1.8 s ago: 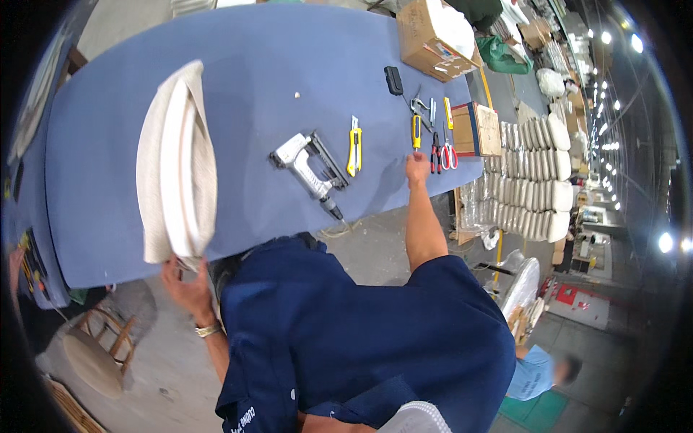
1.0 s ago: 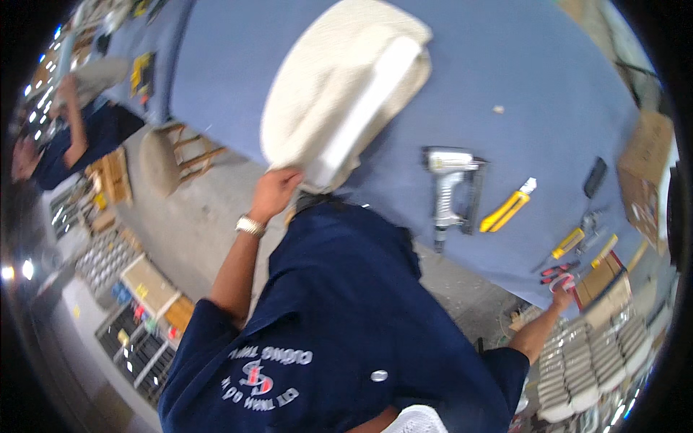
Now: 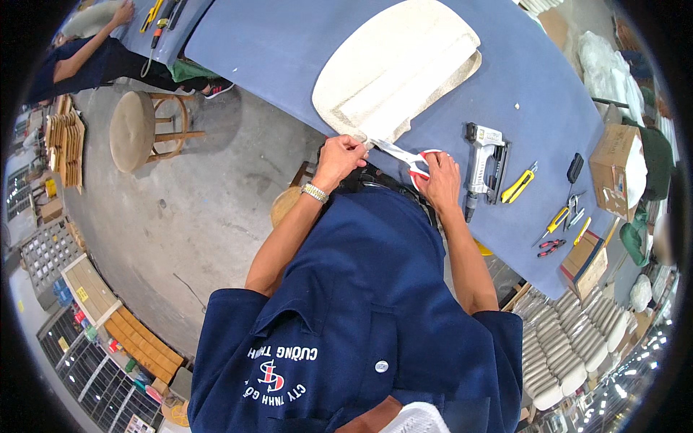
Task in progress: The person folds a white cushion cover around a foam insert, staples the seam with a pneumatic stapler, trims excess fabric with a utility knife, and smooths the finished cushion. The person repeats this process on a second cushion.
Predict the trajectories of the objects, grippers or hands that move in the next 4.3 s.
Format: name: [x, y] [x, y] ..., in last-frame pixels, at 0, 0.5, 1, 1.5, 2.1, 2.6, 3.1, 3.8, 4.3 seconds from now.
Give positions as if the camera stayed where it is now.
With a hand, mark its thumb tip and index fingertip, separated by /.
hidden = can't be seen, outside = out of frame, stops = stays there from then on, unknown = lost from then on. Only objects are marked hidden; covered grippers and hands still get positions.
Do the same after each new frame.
cream fabric-covered cushion: [394, 71] [395, 67] [394, 66] [395, 73] [400, 70] [409, 78] [411, 67] [393, 52] [388, 47]
red and white handled scissors: [409, 159] [398, 156] [395, 157] [524, 208] [513, 208] stops
left hand: [364, 147]/[362, 150] [374, 144]/[370, 148] [374, 145]/[369, 149] [308, 143]/[300, 139] [342, 117]/[359, 131] [370, 119]/[380, 130] [360, 108]/[389, 128] [354, 116]/[327, 96] [343, 114]/[325, 93]
right hand: [417, 174]/[424, 156] [405, 166]/[411, 148] [404, 164]/[407, 149] [521, 215]/[532, 215] [361, 112]/[367, 107] [409, 127]/[431, 131] [394, 112]/[406, 138] [343, 84]/[363, 106] [328, 80]/[348, 102]

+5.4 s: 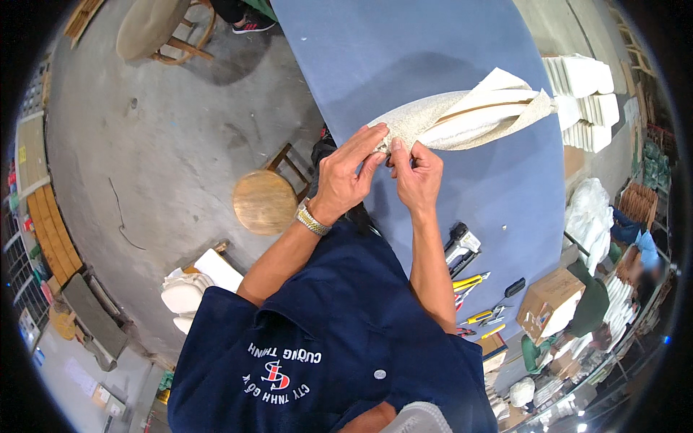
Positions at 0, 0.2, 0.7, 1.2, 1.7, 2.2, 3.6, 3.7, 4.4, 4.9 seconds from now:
cream fabric-covered cushion: [461, 117] [461, 116] [451, 116] [456, 136] [458, 137] [454, 139] [443, 147] [443, 148] [434, 145] [431, 142]
silver pneumatic stapler: [460, 249] [460, 249] [460, 249] [450, 253] [468, 244] [420, 215] [449, 257] stops
left hand: [381, 154]/[385, 128] [379, 148]/[387, 126] [380, 141]/[369, 112] [391, 164]/[383, 125] [393, 167]/[386, 128] [394, 173]/[390, 131] [372, 194]/[399, 158] [372, 193]/[401, 159] [353, 188]/[391, 170] [356, 186]/[390, 167]
right hand: [393, 140]/[390, 155] [392, 137]/[392, 148] [382, 145]/[375, 153] [455, 240]/[472, 236] [466, 239]/[481, 231] [404, 225]/[420, 184] [445, 255]/[463, 244] [444, 255]/[461, 244] [496, 166]/[512, 170] [508, 170]/[515, 170]

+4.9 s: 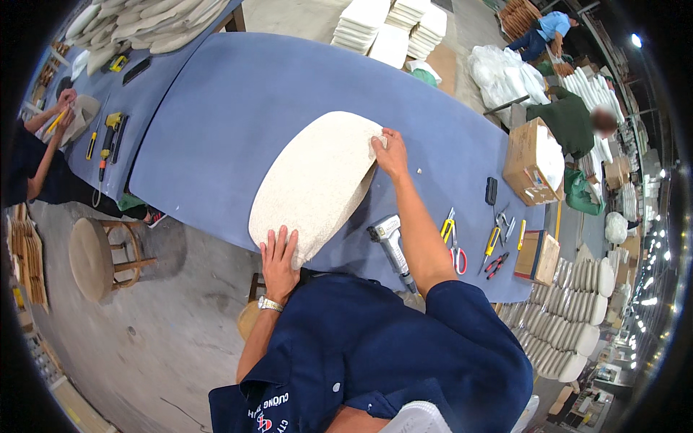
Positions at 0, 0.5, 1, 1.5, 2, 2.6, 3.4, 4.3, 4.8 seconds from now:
cream fabric-covered cushion: [315, 184] [298, 223] [289, 228] [294, 210] [298, 201] [291, 203] [293, 203] [293, 199] [298, 197]
left hand: [293, 263]/[295, 232] [251, 297]/[250, 265] [288, 270]/[294, 223] [295, 242]/[326, 201] [291, 232]/[332, 197] [293, 224]/[334, 196] [298, 225]/[328, 190] [300, 227]/[329, 198] [293, 225]/[330, 202]
right hand: [373, 139]/[382, 132] [363, 179]/[363, 181] [330, 224]/[339, 233] [332, 213]/[336, 225] [332, 211]/[338, 214] [320, 214]/[335, 224] [329, 212]/[325, 225] [337, 210]/[334, 218] [330, 209]/[330, 217]

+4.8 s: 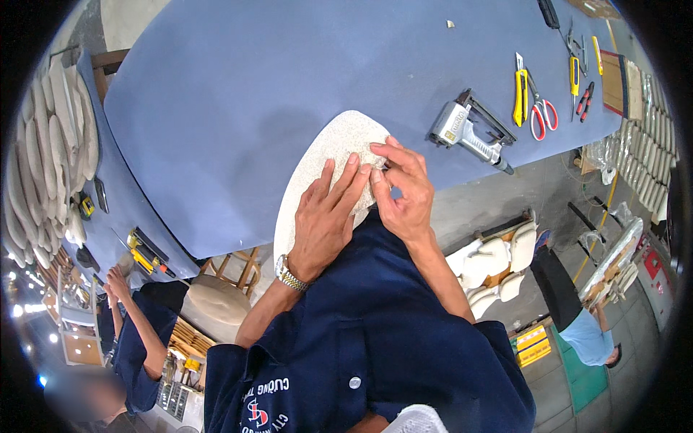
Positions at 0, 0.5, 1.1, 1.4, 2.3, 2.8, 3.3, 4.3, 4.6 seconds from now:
silver pneumatic stapler: [472, 129] [472, 129] [472, 129] [472, 129] [472, 129] [472, 129] [472, 129] [418, 212] [416, 213]
left hand: [346, 210]/[366, 166] [351, 212]/[362, 161] [357, 211]/[364, 163] [361, 211]/[364, 164] [344, 210]/[361, 160] [364, 175]/[345, 121] [369, 176]/[347, 124] [362, 182]/[354, 124] [365, 187]/[358, 127]
right hand: [373, 174]/[379, 182] [372, 185]/[380, 175] [375, 182]/[387, 185] [377, 176]/[387, 181] [368, 170]/[371, 183] [365, 168]/[349, 171] [417, 158]/[417, 141] [408, 226]/[405, 173] [405, 224]/[402, 173]

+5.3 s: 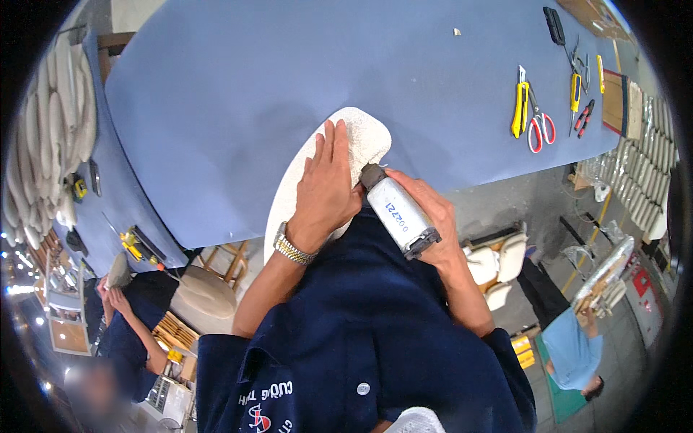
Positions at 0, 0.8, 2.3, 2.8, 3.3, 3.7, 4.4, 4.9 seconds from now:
cream fabric-covered cushion: [323, 179] [327, 177] [360, 177] [359, 161] [365, 156] stops
silver pneumatic stapler: [398, 212] [404, 226] [472, 148] [472, 148] [457, 139] [482, 150] [463, 165] [457, 174]
left hand: [357, 184]/[341, 122] [364, 187]/[350, 126] [371, 106]/[366, 83] [391, 139]/[370, 92] [399, 145]/[370, 101] [402, 145]/[373, 101] [400, 157]/[379, 104] [392, 164]/[377, 104]
right hand: [391, 220]/[393, 170] [391, 232]/[391, 180] [412, 119]/[403, 125] [394, 115]/[384, 121] [448, 158]/[461, 131] [466, 161]/[476, 119] [450, 177]/[442, 130] [445, 185]/[438, 139]

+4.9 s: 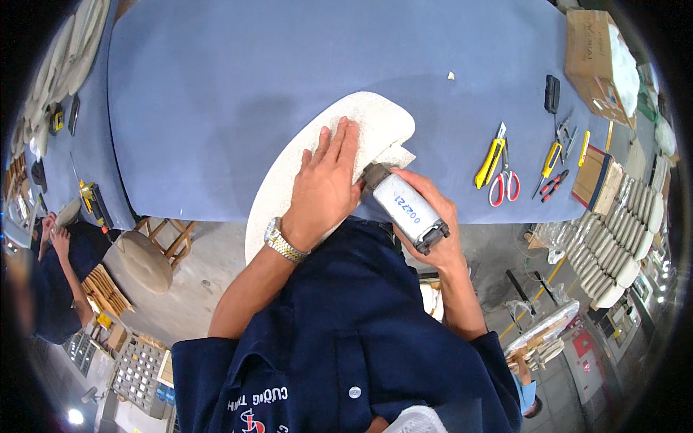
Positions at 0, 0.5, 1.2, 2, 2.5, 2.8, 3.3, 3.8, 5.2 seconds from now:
cream fabric-covered cushion: [323, 170] [323, 174] [326, 168] [323, 171] [329, 173] [350, 182] [358, 171] [363, 165] [357, 166]
silver pneumatic stapler: [405, 208] [399, 200] [394, 207] [384, 224] [383, 219] [438, 198] [428, 201] [412, 221] [404, 234]
left hand: [348, 183]/[350, 123] [346, 186]/[335, 125] [339, 184]/[332, 127] [338, 187]/[332, 129] [339, 181]/[348, 124] [376, 147]/[387, 109] [370, 179]/[360, 122] [355, 177]/[349, 122] [360, 195]/[362, 132]
right hand: [393, 215]/[397, 171] [387, 203]/[393, 164] [384, 215]/[385, 170] [373, 226]/[376, 187] [376, 224]/[381, 182] [418, 202]/[431, 166] [406, 204]/[422, 161] [389, 223]/[406, 176] [389, 239]/[397, 196]

